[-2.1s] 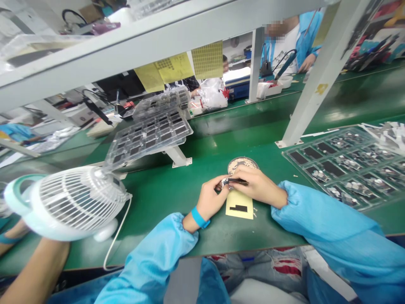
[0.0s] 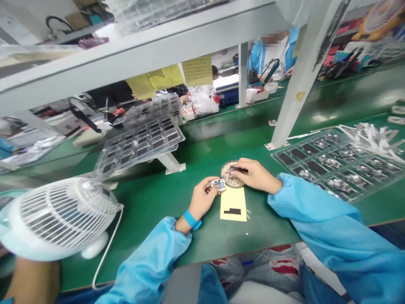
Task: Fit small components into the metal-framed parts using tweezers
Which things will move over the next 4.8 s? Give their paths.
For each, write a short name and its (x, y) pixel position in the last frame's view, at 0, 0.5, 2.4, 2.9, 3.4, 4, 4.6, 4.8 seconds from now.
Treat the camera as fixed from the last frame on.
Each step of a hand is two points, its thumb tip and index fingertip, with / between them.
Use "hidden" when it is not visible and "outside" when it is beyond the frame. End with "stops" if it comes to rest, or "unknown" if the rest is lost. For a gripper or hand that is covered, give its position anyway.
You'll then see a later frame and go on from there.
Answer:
black tweezers: (239, 170) (239, 173) (246, 165) (245, 168) (232, 120) (219, 118) (220, 112) (221, 113)
white metal-framed part: (218, 184) (215, 180) (186, 150) (186, 150) hidden hidden hidden hidden
small blue circuit board: hidden hidden hidden (13, 47) (200, 122) stops
left hand: (219, 186)/(220, 179) (213, 178)/(217, 172) (51, 72)/(41, 81) (29, 38)/(15, 64) (207, 138)/(199, 109) (203, 131)/(197, 106) (207, 132)/(195, 112) (207, 133)/(196, 112)
right hand: (233, 174)/(230, 170) (232, 175)/(232, 175) (237, 168)/(237, 166) (236, 169)/(235, 168) (225, 124)/(221, 133) (205, 123)/(206, 127) (207, 121)/(209, 125) (209, 120)/(210, 123)

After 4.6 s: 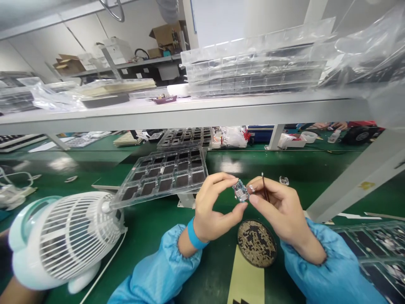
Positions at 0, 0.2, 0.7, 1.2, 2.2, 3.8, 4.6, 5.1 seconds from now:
black tweezers: (266, 189) (268, 192) (273, 193) (278, 192) (278, 212) (259, 184) (257, 174) (258, 172)
small blue circuit board: (241, 191) (242, 192) (243, 195) (244, 196) (245, 210) (238, 181) (240, 178) (241, 176)
left hand: (243, 202)/(238, 181) (244, 205)/(239, 183) (245, 207)/(240, 184) (243, 207)/(240, 185) (248, 225)/(243, 194) (237, 193)/(237, 176) unknown
right hand: (249, 194)/(248, 197) (252, 195)/(250, 197) (254, 192)/(254, 200) (256, 194)/(257, 203) (254, 212)/(257, 226) (242, 186)/(242, 189) (246, 179)/(248, 189) (246, 178)/(249, 187)

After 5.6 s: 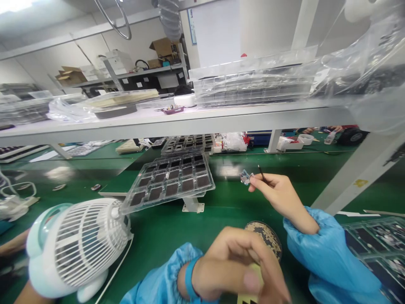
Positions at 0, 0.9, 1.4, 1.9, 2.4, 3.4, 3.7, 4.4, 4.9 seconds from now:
black tweezers: (262, 175) (263, 182) (256, 173) (254, 174) (260, 166) (260, 147) (262, 149) hidden hidden
small blue circuit board: (246, 177) (242, 187) (242, 182) (241, 180) (252, 168) (257, 144) (259, 145) (264, 146) (268, 146)
left hand: (272, 273)/(265, 278) (244, 191)/(244, 198) (245, 186)/(245, 191) (245, 183)/(243, 188) (245, 194)/(246, 193) (247, 203)/(249, 196) stops
right hand: (251, 178)/(251, 189) (248, 186)/(247, 192) (246, 179)/(246, 185) (244, 178)/(243, 182) (254, 166)/(253, 169) (259, 144)/(258, 147) (262, 146)/(262, 148) (265, 145)/(266, 149) (265, 146)/(267, 146)

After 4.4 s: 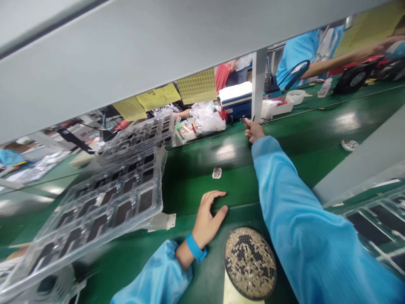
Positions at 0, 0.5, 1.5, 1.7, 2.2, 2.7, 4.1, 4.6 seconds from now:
black tweezers: hidden hidden (231, 121) (214, 134) (134, 249) hidden (251, 111) (246, 114)
small blue circuit board: (244, 120) (246, 119) (234, 120) (224, 134) (115, 296) hidden (240, 114) (238, 113)
left hand: (223, 206)/(225, 195) (224, 206)/(225, 195) (223, 206)/(225, 195) (220, 211)/(220, 201) outside unknown
right hand: (245, 118)/(247, 122) (243, 120)/(245, 119) (228, 118)/(231, 121) (207, 130)/(212, 134) (84, 298)/(144, 265) unknown

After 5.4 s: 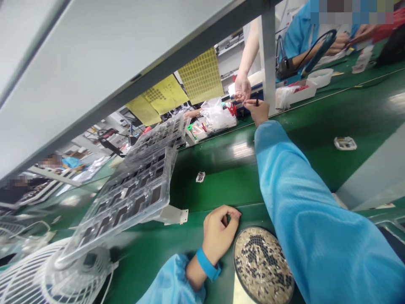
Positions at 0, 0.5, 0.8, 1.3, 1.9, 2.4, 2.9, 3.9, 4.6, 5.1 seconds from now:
black tweezers: (255, 103) (257, 103) (246, 127) (240, 148) (270, 207) outside outside outside outside outside
white metal-framed part: (201, 177) (201, 177) (194, 178) (183, 189) outside hidden outside outside outside hidden
left hand: (235, 214)/(240, 217) (237, 215)/(241, 220) (209, 184)/(200, 174) (203, 181)/(200, 174) (207, 249)/(208, 231) outside outside outside/(237, 299) outside/(235, 300) outside/(235, 292)
right hand: (245, 103)/(246, 101) (249, 105)/(248, 104) (247, 130)/(249, 129) (239, 150)/(241, 147) (263, 181)/(262, 196) outside outside outside outside outside

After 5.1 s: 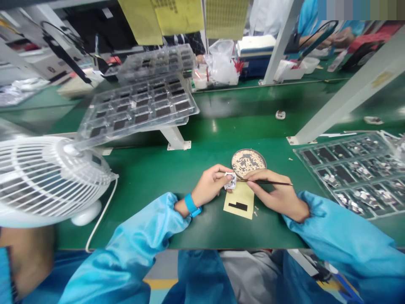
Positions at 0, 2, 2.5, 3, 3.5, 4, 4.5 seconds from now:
black tweezers: (266, 182) (258, 164) (259, 166) (260, 165) (259, 168) (266, 168) (333, 161)
right hand: (250, 186)/(249, 181) (247, 168)/(248, 166) (250, 167)/(249, 167) (250, 168)/(249, 166) (250, 170)/(251, 168) (265, 159)/(252, 167) (333, 155)/(310, 160)

